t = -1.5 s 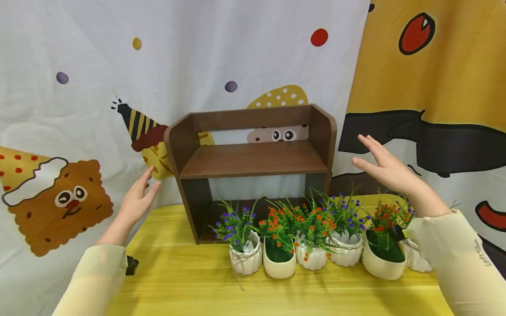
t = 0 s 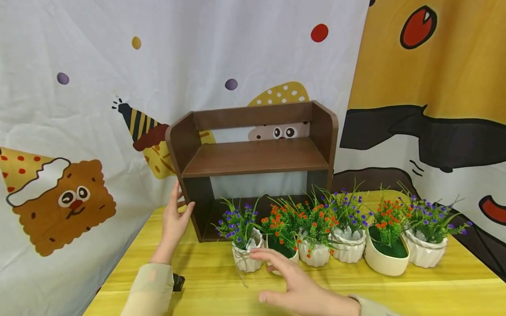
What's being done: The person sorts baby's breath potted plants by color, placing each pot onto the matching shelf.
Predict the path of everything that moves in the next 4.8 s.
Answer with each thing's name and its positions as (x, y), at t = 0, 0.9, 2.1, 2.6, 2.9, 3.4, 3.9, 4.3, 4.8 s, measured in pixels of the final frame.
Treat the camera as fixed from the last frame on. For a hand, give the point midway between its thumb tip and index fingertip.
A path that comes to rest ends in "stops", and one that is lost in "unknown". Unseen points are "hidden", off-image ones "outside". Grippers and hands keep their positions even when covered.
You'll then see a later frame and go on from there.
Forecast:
right hand: (256, 275) (257, 256) (246, 242) stops

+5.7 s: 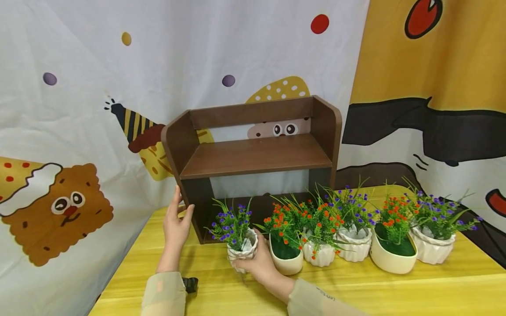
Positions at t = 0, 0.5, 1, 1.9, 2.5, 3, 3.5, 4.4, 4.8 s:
purple flowers in white ribbed pot: (239, 241) (237, 244) (236, 241) (230, 227) (223, 209) (216, 204) (208, 203) (208, 161) (204, 148)
right hand: (244, 245) (242, 246) (242, 241) (235, 228) (228, 211) (220, 207) (213, 205) (213, 163) (208, 149)

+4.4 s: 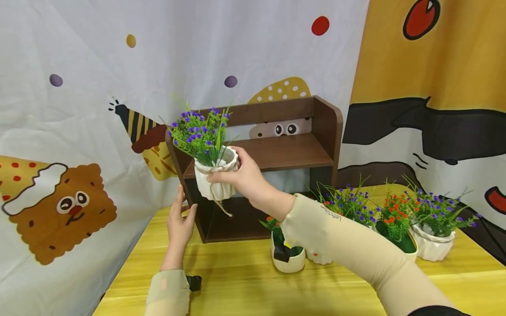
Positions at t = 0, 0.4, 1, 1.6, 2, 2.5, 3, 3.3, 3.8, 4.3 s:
purple flowers in white ribbed pot: (212, 160) (208, 147) (204, 139) stops
right hand: (217, 162) (212, 149) (208, 141) (205, 140) (206, 139) (206, 138) (219, 147) (235, 175) (257, 276) (304, 269)

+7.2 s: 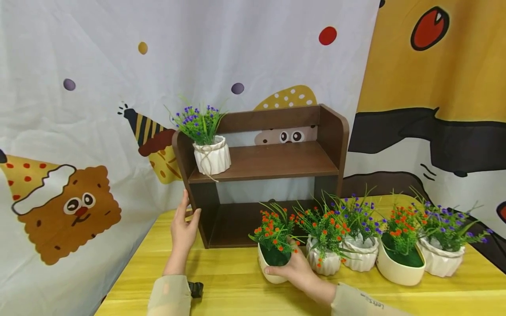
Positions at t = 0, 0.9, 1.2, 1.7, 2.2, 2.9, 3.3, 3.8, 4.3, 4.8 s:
orange flowers in cream oval pot: (275, 248) (273, 249) (272, 249) (270, 248) (268, 248) (262, 245) (255, 242) (243, 236) (234, 233) (233, 230)
right hand: (277, 253) (281, 261) (282, 261) (274, 262) (279, 258) (270, 254) (264, 250) (251, 245) (244, 241) (235, 239)

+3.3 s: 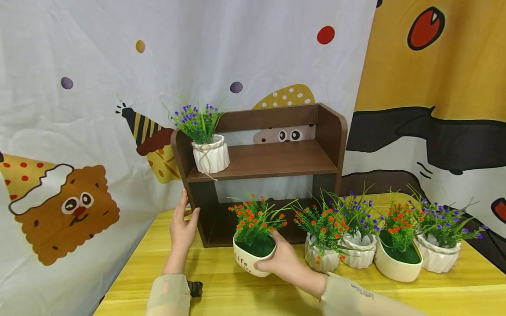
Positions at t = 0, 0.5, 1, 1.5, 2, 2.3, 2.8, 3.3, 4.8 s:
orange flowers in cream oval pot: (255, 241) (242, 234) (234, 232) (232, 229) (230, 223) (232, 219) (234, 214) stops
right hand: (264, 248) (250, 244) (243, 239) (235, 238) (233, 232) (241, 225) (248, 219) (247, 218) (339, 262)

